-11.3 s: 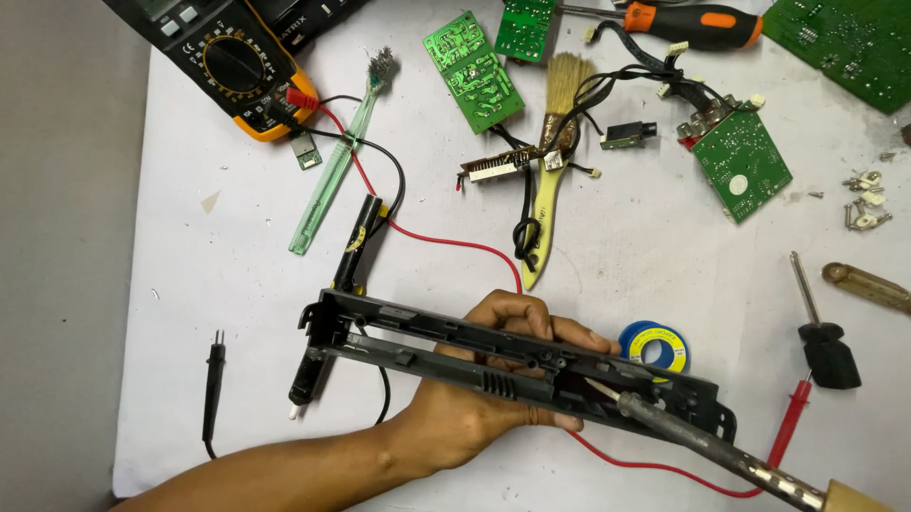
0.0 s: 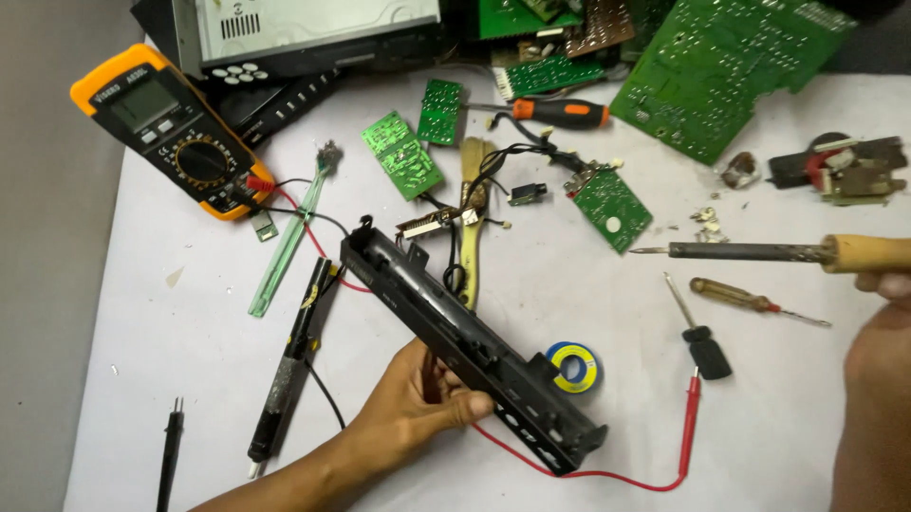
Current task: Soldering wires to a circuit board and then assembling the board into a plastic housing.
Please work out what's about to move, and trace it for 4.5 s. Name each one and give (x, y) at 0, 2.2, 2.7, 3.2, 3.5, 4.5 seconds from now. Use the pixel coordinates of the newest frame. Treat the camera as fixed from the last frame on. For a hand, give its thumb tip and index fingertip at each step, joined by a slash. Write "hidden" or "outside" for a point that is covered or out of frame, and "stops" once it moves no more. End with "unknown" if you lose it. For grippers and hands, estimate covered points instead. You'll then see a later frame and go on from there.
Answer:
black plastic housing: (470, 346) (475, 256) (471, 241) (457, 251) (467, 261) (492, 251)
soldering iron with wooden handle: hidden hidden hidden (905, 179) outside hidden
left hand: (492, 404)/(487, 362) (425, 337)/(448, 264) (408, 313)/(425, 312) (400, 317)/(419, 314) (409, 319)/(433, 320) (402, 298)/(449, 296)

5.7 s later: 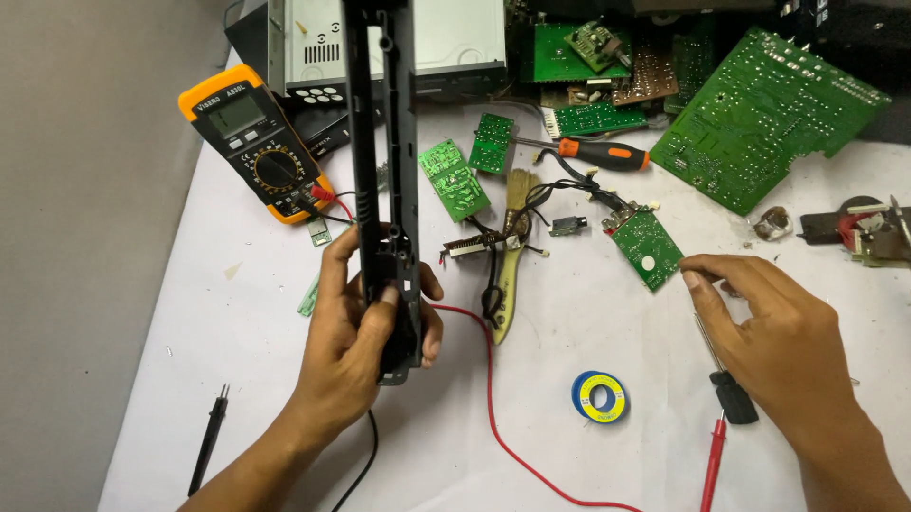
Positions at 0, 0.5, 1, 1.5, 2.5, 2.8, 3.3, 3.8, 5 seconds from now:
black plastic housing: (384, 178) (313, 174) (291, 165) (348, 185) (477, 242) (468, 243) (428, 262) (427, 277) (431, 279)
display circuit board with black wires: (477, 245) (477, 245) (477, 245) (470, 255) (611, 253) (580, 274) (524, 321) (529, 313) (540, 307)
left hand: (395, 285)/(386, 233) (332, 268)/(306, 193) (261, 254)/(282, 192) (316, 255)/(331, 197) (414, 310)/(447, 249) (420, 317)/(443, 245) (451, 343)/(466, 266) (467, 356)/(463, 281) (469, 354)/(461, 287)
right hand: (698, 279)/(689, 266) (684, 278)/(674, 268) (657, 272)/(649, 248) (503, 249)/(496, 224) (668, 290)/(673, 256) (636, 307)/(634, 274) (579, 388)/(561, 329) (590, 365)/(567, 321) (601, 350)/(580, 313)

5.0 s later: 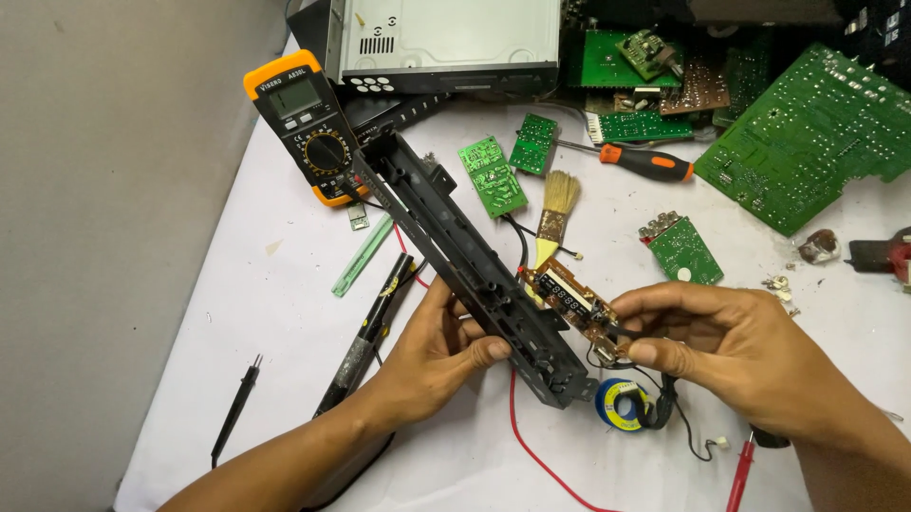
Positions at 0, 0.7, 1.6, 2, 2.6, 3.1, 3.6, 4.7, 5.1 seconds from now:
black plastic housing: (470, 267) (470, 272) (465, 267) (463, 267) (455, 266) (423, 256) (410, 259) (397, 265) (393, 265)
display circuit board with black wires: (576, 304) (614, 282) (540, 329) (542, 328) (581, 315) (564, 309) (545, 313) (539, 328) (536, 321)
left hand: (502, 343)/(497, 278) (504, 348)/(508, 280) (512, 341)/(508, 274) (512, 339)/(509, 281) (505, 337)/(489, 264) (474, 317)/(460, 277) (500, 327)/(457, 282) (495, 310)/(501, 307) (487, 308)/(483, 299)
right hand: (634, 354)/(613, 316) (673, 353)/(657, 302) (607, 387)/(580, 353) (628, 383)/(580, 346) (644, 408)/(619, 326) (633, 331)/(609, 305) (614, 333)/(586, 312) (612, 346)/(577, 330) (610, 350)/(580, 320)

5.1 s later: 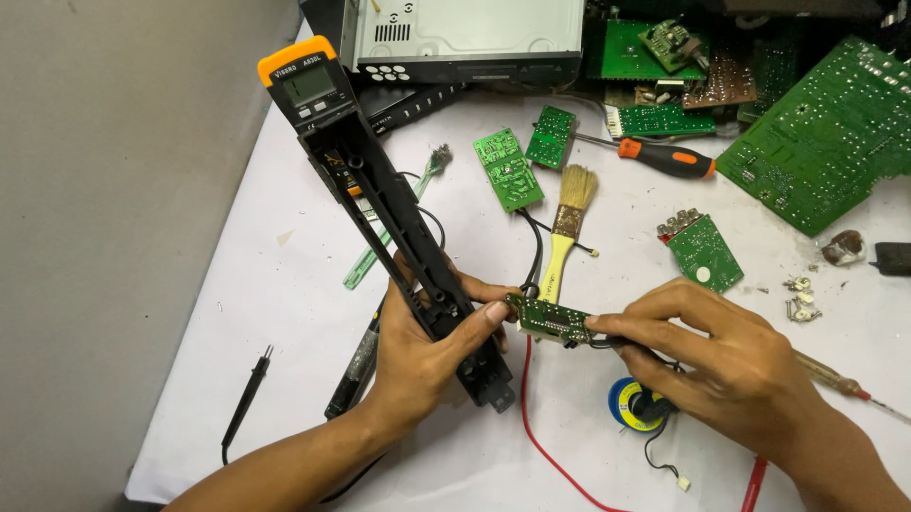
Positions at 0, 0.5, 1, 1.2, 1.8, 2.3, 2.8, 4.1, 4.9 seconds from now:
black plastic housing: (407, 259) (427, 267) (455, 281) (433, 268) (476, 336) (481, 345) (477, 337) (480, 333) (476, 320)
display circuit board with black wires: (555, 320) (559, 329) (585, 323) (600, 339) (562, 344) (561, 345) (562, 337) (556, 335) (551, 330)
left hand: (503, 305)/(498, 296) (507, 313)/(476, 287) (448, 285)/(512, 282) (470, 316)/(505, 275) (536, 368)/(483, 307) (536, 378)/(490, 313) (534, 374)/(485, 309) (534, 369)/(489, 306) (525, 359)/(484, 301)
right hand: (626, 351)/(597, 319) (595, 376)/(589, 313) (604, 367)/(605, 317) (622, 387)/(625, 324) (599, 377)/(596, 323) (597, 372)/(602, 332) (601, 368)/(606, 326) (593, 363)/(591, 332) (597, 361)/(590, 333)

